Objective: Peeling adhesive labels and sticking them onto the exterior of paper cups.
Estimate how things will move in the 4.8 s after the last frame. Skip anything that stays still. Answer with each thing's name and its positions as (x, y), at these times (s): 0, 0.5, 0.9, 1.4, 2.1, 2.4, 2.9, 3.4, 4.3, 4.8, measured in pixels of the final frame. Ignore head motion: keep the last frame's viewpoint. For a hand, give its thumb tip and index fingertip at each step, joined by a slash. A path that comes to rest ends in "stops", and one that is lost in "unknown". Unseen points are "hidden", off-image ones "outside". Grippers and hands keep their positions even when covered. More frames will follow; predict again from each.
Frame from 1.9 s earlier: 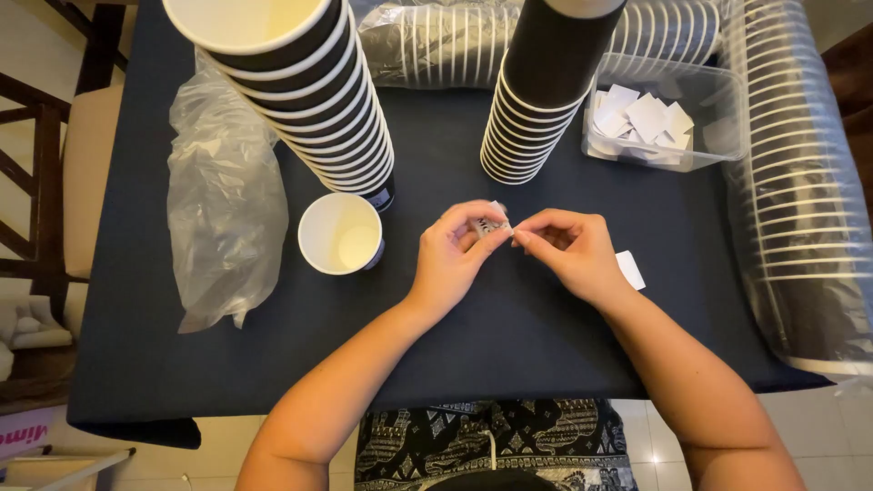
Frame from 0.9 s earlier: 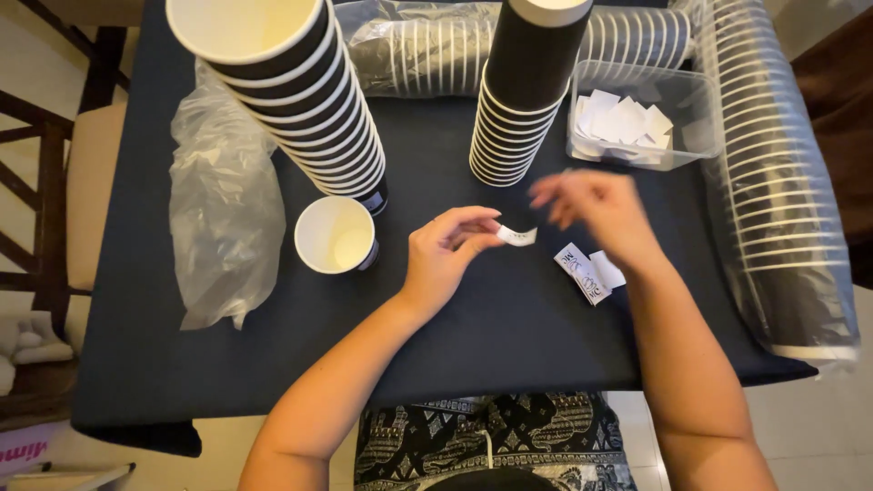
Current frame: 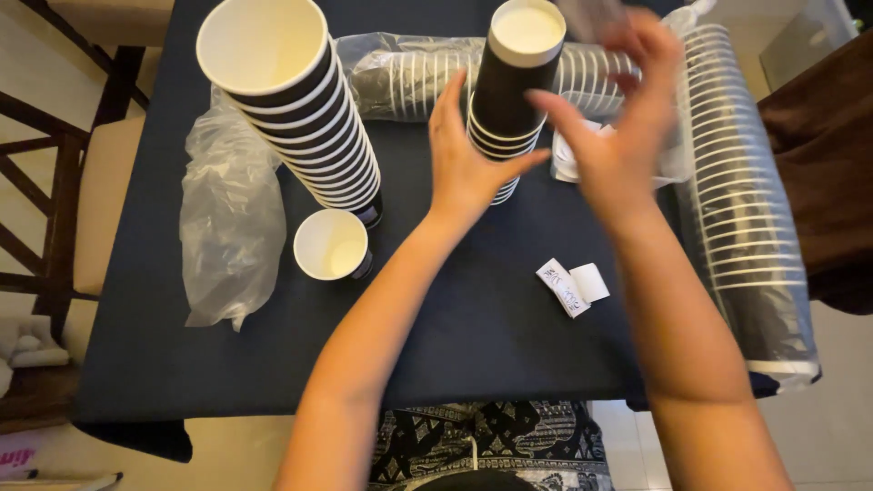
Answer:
black paper cup: (516, 71) (474, 167) (447, 231) (449, 219) (479, 243) (453, 226) (453, 223) (457, 227) (472, 235) (476, 233)
white logo sticker: (589, 16) (538, 183) (506, 290) (506, 190) (491, 250) (504, 205) (480, 231) (478, 232) (491, 240) (490, 247)
left hand: (537, 158)/(461, 79) (535, 159)/(459, 65) (456, 266)/(470, 210) (475, 235)/(445, 205) (450, 224)/(460, 206) (451, 233)/(427, 200) (436, 237)/(431, 201) (473, 248)/(430, 206) (483, 252)/(441, 208) (483, 259)/(448, 199)

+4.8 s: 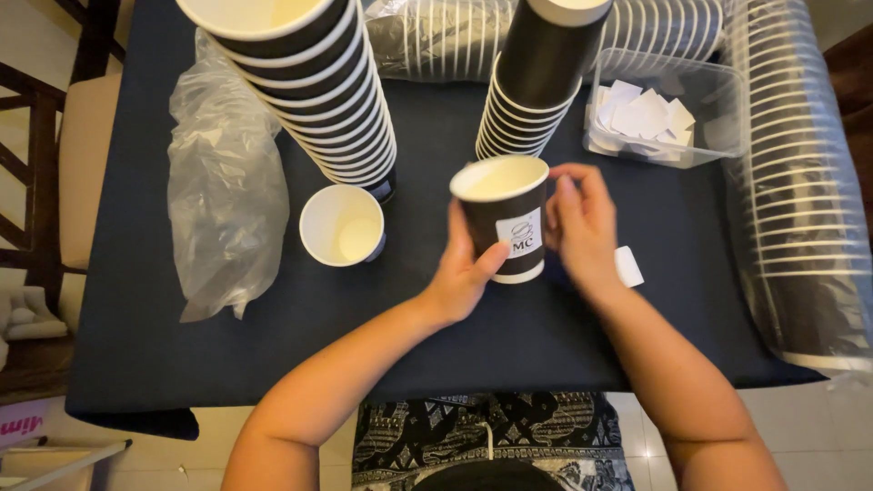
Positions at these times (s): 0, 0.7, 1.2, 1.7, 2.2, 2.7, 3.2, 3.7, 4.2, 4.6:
black paper cup: (502, 218) (280, 200) (338, 225) stops
white logo sticker: (518, 235) (342, 209) hidden hidden hidden hidden hidden hidden hidden hidden
white logo sticker: hidden (582, 258) (568, 174) (498, 206) (492, 203) (488, 206) (488, 205) (489, 206) (501, 209) (504, 206)
left hand: (510, 248)/(471, 179) (357, 225)/(243, 222) (464, 269)/(390, 257) (502, 217)/(505, 195) (499, 215)/(504, 198) (503, 219)/(502, 198) (503, 217)/(503, 199) (505, 218)/(503, 201) (517, 221)/(506, 205) (498, 203)/(497, 206)
right hand: (561, 184)/(552, 175) (582, 249)/(587, 242) (582, 184)/(585, 166) (518, 211)/(522, 205) (519, 214)/(517, 211) (519, 218)/(518, 217) (519, 217)/(517, 217) (519, 217)/(517, 216) (519, 217)/(518, 214) (525, 212)/(525, 212)

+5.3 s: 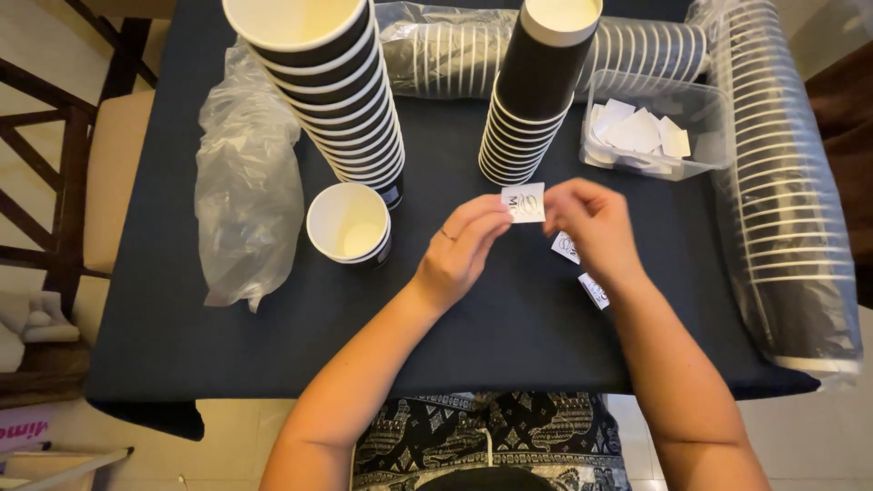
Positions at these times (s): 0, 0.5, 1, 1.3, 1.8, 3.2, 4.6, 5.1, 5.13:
black paper cup: (546, 57) (546, 57) (536, 140) (530, 189) (471, 211) (502, 245) stops
white logo sticker: (524, 203) hidden hidden hidden (506, 281) (506, 251) (504, 247) (513, 252) (513, 251)
left hand: (508, 220)/(511, 213) (559, 130)/(474, 53) (553, 135)/(482, 65) (521, 269)/(493, 199) (463, 214)/(488, 191) (475, 220)/(484, 218) (475, 219)/(494, 233) (482, 231)/(492, 228) (481, 231)/(494, 228)
right hand: (558, 192)/(546, 197) (544, 60)/outside unknown

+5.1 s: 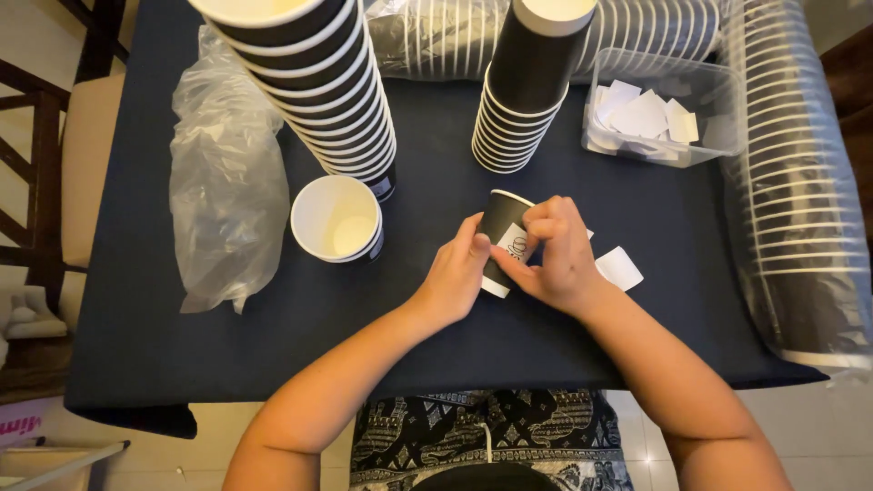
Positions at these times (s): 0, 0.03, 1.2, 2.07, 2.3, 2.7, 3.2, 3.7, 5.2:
black paper cup: (503, 240) (504, 240) (321, 235) (331, 211) stops
white logo sticker: hidden hidden (545, 208) (501, 196) (492, 198) (489, 197) (489, 196) (488, 196) (485, 179)
left hand: (480, 223)/(491, 218) (480, 222)/(493, 217) (378, 242)/(225, 241) (504, 213)/(504, 195) (508, 212)/(496, 190) (505, 211)/(492, 190) (505, 211)/(491, 189) (504, 212)/(491, 193) (460, 182)/(464, 176)
right hand: (492, 245)/(535, 241) (494, 240)/(537, 238) (542, 205)/(544, 192) (517, 210)/(521, 194) (515, 216)/(512, 210) (516, 218)/(513, 213) (517, 218)/(513, 213) (517, 217)/(514, 212) (647, 125)/(644, 114)

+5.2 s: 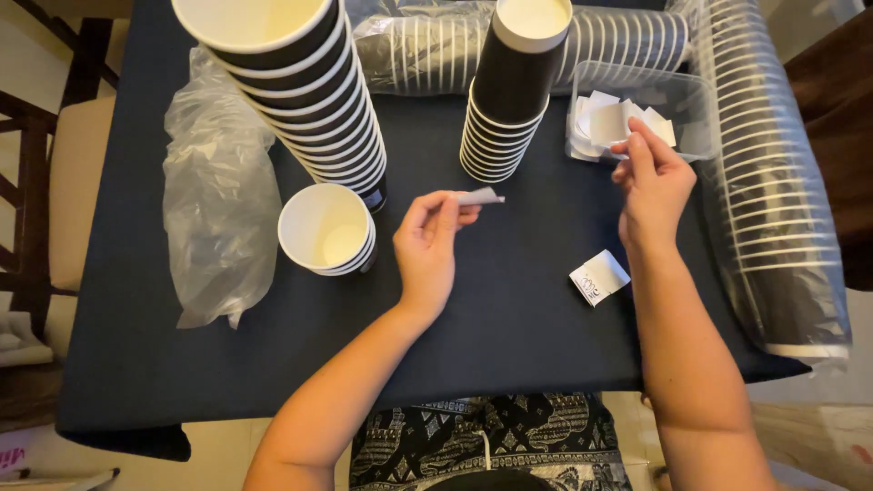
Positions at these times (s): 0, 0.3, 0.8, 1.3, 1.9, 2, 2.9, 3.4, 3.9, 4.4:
black paper cup: (520, 61) (520, 61) (520, 61) (536, 54) (482, 228) (469, 223) (484, 236) (478, 222) (474, 217) (497, 238)
white logo sticker: (477, 196) (494, 194) (563, 136) outside (541, 279) (524, 277) (554, 201) (532, 196) (552, 175) (518, 246)
white sticker backing paper: (647, 135) (623, 124) hidden hidden hidden hidden hidden hidden hidden hidden
left hand: (453, 200)/(457, 194) (485, 215)/(468, 196) (527, 205)/(469, 159) (537, 139)/(481, 74) (475, 245)/(502, 257) (468, 226)/(487, 210) (453, 213)/(473, 192) (463, 230)/(442, 191) (488, 237)/(471, 199) (482, 221)/(500, 237)
right hand: (629, 140)/(627, 129) (590, 154)/(594, 142) (582, 127)/(595, 124) (501, 47)/outside (472, 277)/(531, 239) (468, 279)/(527, 251) (535, 231)/(572, 198) (492, 256)/(555, 198) (496, 255)/(571, 184) (521, 227)/(535, 234)

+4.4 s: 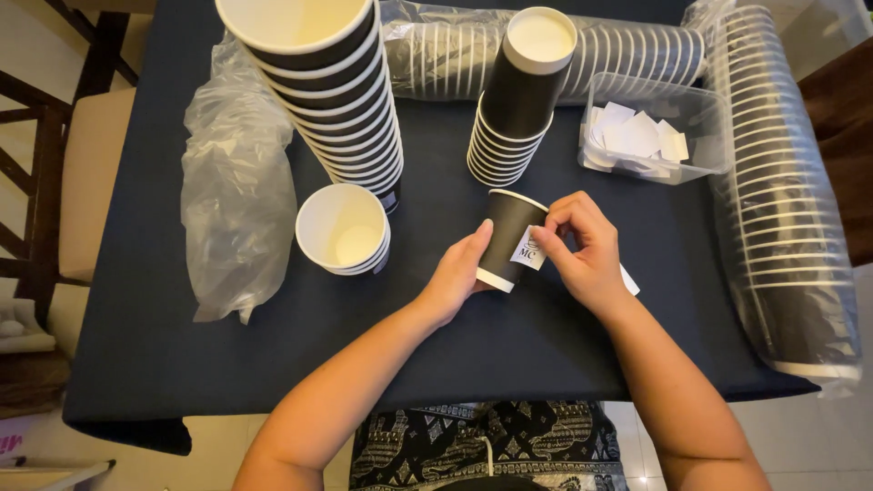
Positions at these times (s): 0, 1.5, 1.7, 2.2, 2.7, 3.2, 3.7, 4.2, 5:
black paper cup: (507, 239) (511, 237) (504, 234) (508, 239) (502, 233) (507, 235) (336, 260) (308, 212) (324, 217)
white logo sticker: (529, 247) (518, 240) (514, 233) (520, 242) (508, 233) (511, 236) (440, 232) (356, 226) hidden
white logo sticker: hidden hidden hidden hidden hidden hidden hidden (589, 282) (599, 224)
left hand: (494, 221)/(510, 238) (522, 245)/(513, 246) (511, 235)/(508, 237) (493, 227)/(497, 229) (481, 223)/(494, 230) (483, 220)/(506, 228) (419, 306)/(344, 255) (366, 237)/(259, 220) (405, 328)/(340, 320)
right hand: (533, 228)/(547, 235) (531, 219)/(564, 203) (517, 235)/(546, 210) (519, 233)/(551, 216) (509, 240)/(553, 220) (531, 223)/(565, 212) (564, 206)/(575, 193) (585, 303)/(591, 267) (592, 225)/(600, 199)

